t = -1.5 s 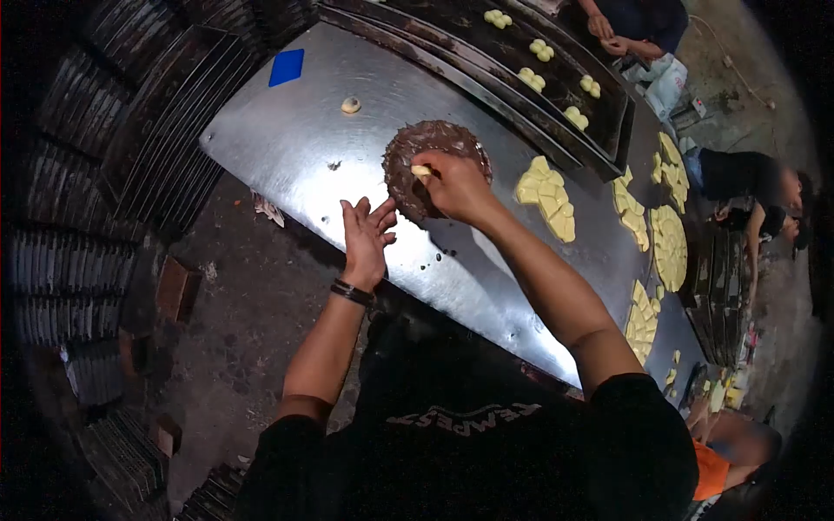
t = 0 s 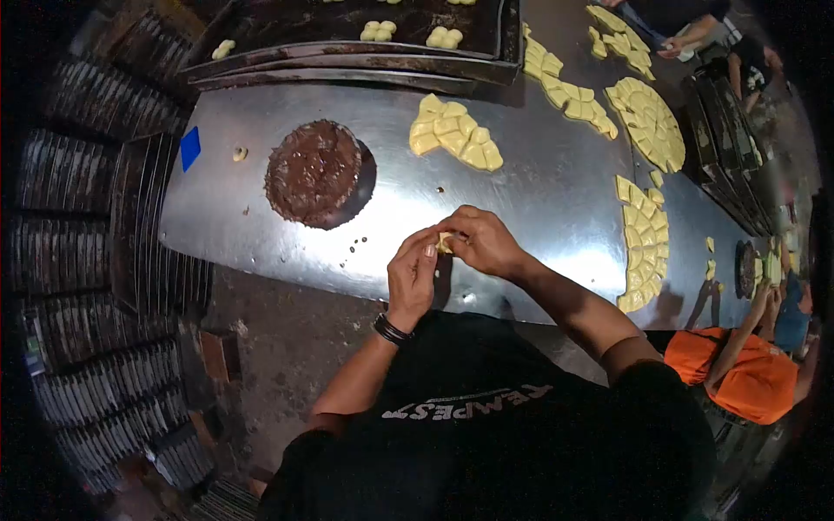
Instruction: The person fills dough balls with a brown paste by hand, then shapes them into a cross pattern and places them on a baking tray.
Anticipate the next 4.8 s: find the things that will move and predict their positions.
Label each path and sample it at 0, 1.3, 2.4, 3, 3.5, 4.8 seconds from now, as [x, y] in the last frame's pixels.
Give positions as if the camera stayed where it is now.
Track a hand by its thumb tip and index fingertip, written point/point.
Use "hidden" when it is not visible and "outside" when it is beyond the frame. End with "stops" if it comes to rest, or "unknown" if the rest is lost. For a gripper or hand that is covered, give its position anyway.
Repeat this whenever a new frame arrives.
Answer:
yellow dough piece: [444, 242] hidden [437, 221] stops
yellow dough piece: [489, 159] [489, 159] [482, 158] [422, 293] [292, 205] [432, 264]
left hand: [430, 245]/[438, 235] [395, 289]/[404, 275] [360, 285]/[374, 266] [399, 261]/[389, 239] [252, 250]/[278, 231] [423, 273]/[433, 253]
right hand: [453, 243]/[443, 226] [511, 225]/[510, 223] [493, 169]/[497, 155] [419, 291]/[405, 253] [302, 209]/[289, 198] [447, 257]/[442, 245]

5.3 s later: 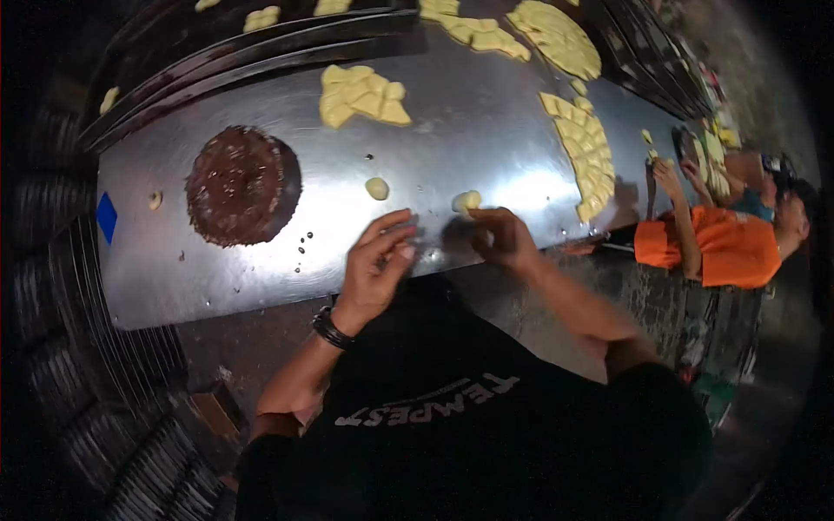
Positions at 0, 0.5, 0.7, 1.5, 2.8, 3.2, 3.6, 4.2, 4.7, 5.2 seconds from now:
yellow dough piece: [467, 202] [443, 194] [433, 191] [394, 180] stops
yellow dough piece: [395, 115] [395, 115] [395, 115] [395, 115] [237, 254] [233, 225] [231, 242] [310, 237] [312, 238] [419, 204]
left hand: [410, 247]/[416, 229] [397, 269]/[398, 256] [391, 269]/[389, 256] [330, 186]/[353, 184] [222, 298]/[230, 272] [207, 323]/[213, 307] [199, 320]/[208, 289] [301, 254]/[289, 246] [303, 258]/[306, 234] [410, 230]/[417, 200]
right hand: [475, 231]/[474, 222] [476, 187]/[471, 183] [468, 192]/[465, 188] [398, 146]/[396, 149] [241, 259]/[224, 251] [227, 225]/[224, 223] [233, 222]/[213, 226] [328, 228]/[302, 213] [322, 228]/[304, 217] [425, 202]/[414, 187]

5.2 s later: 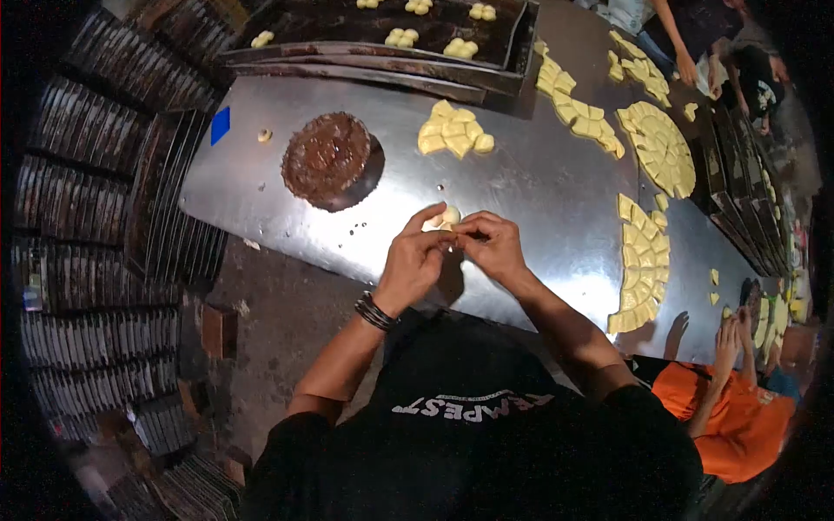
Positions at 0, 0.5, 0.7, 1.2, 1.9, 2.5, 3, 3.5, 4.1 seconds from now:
yellow dough piece: [451, 234] [416, 243] [381, 234] [430, 221] [504, 256] [546, 277] [500, 231] [427, 205] [426, 203]
left hand: [429, 247]/[446, 228] [409, 250]/[404, 236] [368, 242]/[367, 233] [427, 242]/[424, 209] [391, 258]/[395, 244] [356, 224]/[364, 214] [392, 198]/[402, 199] [379, 203]/[394, 202] [402, 186]/[420, 190]
right hand: [458, 236]/[455, 220] [429, 238]/[426, 228] [396, 231]/[395, 222] [432, 228]/[436, 211] [506, 266]/[509, 261] [541, 267]/[544, 261] [489, 218]/[494, 216] [420, 205]/[417, 193] [487, 152]/[497, 146]

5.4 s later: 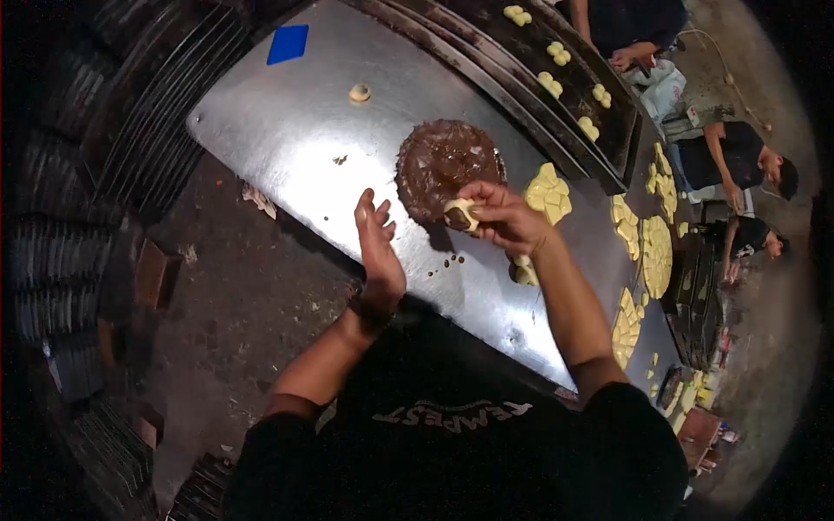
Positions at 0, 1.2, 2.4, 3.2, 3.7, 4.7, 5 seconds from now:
yellow dough piece: [521, 275] [521, 275] [521, 275] [522, 277] [516, 271] [432, 1] [432, 1]
yellow dough piece: [533, 279] [533, 279] [533, 279] [536, 280] [524, 275] [443, 6] [443, 6]
yellow dough piece: [521, 260] [521, 260] [521, 260] [524, 264] [517, 264] outside outside
yellow dough piece: [461, 215] [533, 299] hidden [522, 266] [506, 173] [451, 2] [451, 2]
left hand: [364, 211]/[381, 195] [544, 314]/[548, 306] [515, 298]/[507, 284] [542, 242]/[527, 257] [526, 245]/[510, 235] [285, 83]/[318, 90] [406, 123]/[433, 141]
right hand: [473, 214]/[459, 198] [548, 311]/[549, 302] [573, 329]/[575, 326] [539, 257]/[539, 254] [522, 277]/[528, 264] outside [573, 167]/[570, 164]

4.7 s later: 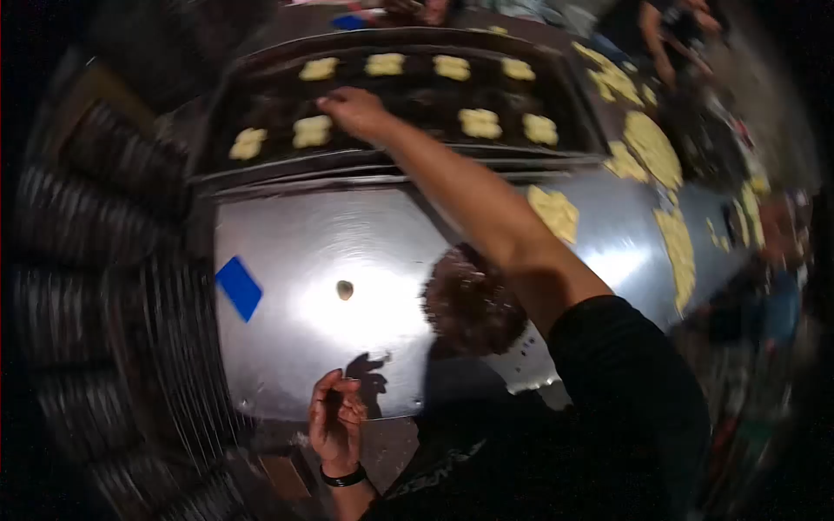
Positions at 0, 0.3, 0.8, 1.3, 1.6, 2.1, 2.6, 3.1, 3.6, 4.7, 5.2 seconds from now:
yellow dough piece: hidden [576, 227] [606, 242] [600, 376] [515, 355] [505, 346] [606, 335] [592, 332] [620, 314] hidden [610, 239]
left hand: [314, 401]/[336, 373] [447, 382]/[467, 351] [608, 325]/[602, 313] [595, 358]/[565, 338] [460, 403]/[450, 371] [439, 399]/[432, 363] [603, 338]/[605, 336] [599, 344]/[594, 327] [612, 349]/[613, 341] [576, 345]/[570, 329] [548, 372]/[547, 358]
right hand: [323, 108]/[329, 107] [562, 195]/[556, 191] [613, 244]/[611, 230] [607, 376]/[572, 355] [530, 364]/[513, 359] [516, 349]/[498, 339] [619, 331]/[602, 321] [601, 327]/[596, 315] [631, 329]/[629, 324] [625, 284]/[627, 279] [602, 246]/[613, 227]

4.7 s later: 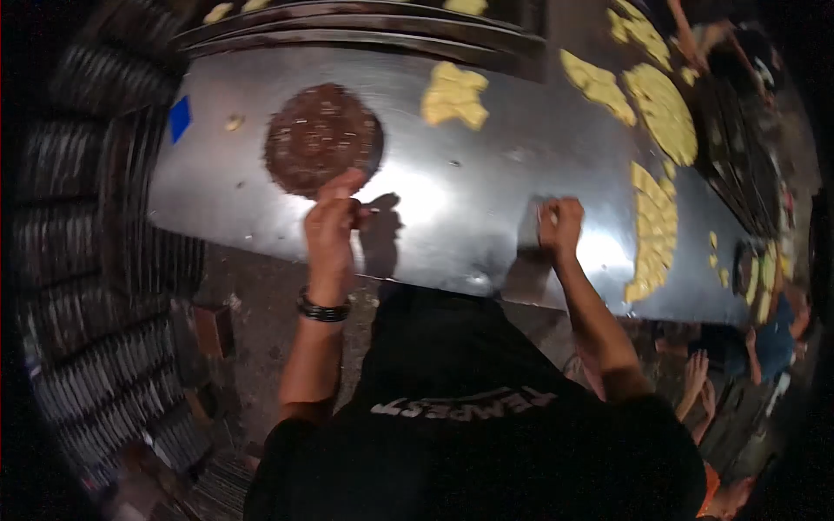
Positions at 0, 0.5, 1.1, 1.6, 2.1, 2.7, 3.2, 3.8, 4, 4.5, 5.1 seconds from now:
yellow dough piece: [474, 116] [474, 116] [464, 222] [377, 295] [284, 176] [370, 231] [482, 265] [514, 244] [521, 226] [536, 182] [551, 135]
left hand: [341, 192]/[356, 177] [299, 212]/[320, 204] [421, 243]/[414, 217] [318, 270]/[326, 227] [245, 214]/[275, 190] [336, 236]/[354, 222] [474, 273]/[479, 251] [394, 262]/[408, 249] [371, 256]/[388, 240] [486, 214]/[490, 197] [454, 245]/[447, 229]
right hand: [544, 212]/[549, 207] [519, 148]/[544, 132] [472, 229]/[467, 201] [372, 297]/[348, 266] [286, 171]/[282, 165] [395, 231]/[366, 205] [495, 260]/[485, 239] [517, 227]/[516, 225] [512, 246]/[510, 236] [555, 237]/[552, 228] [552, 134]/[550, 141]

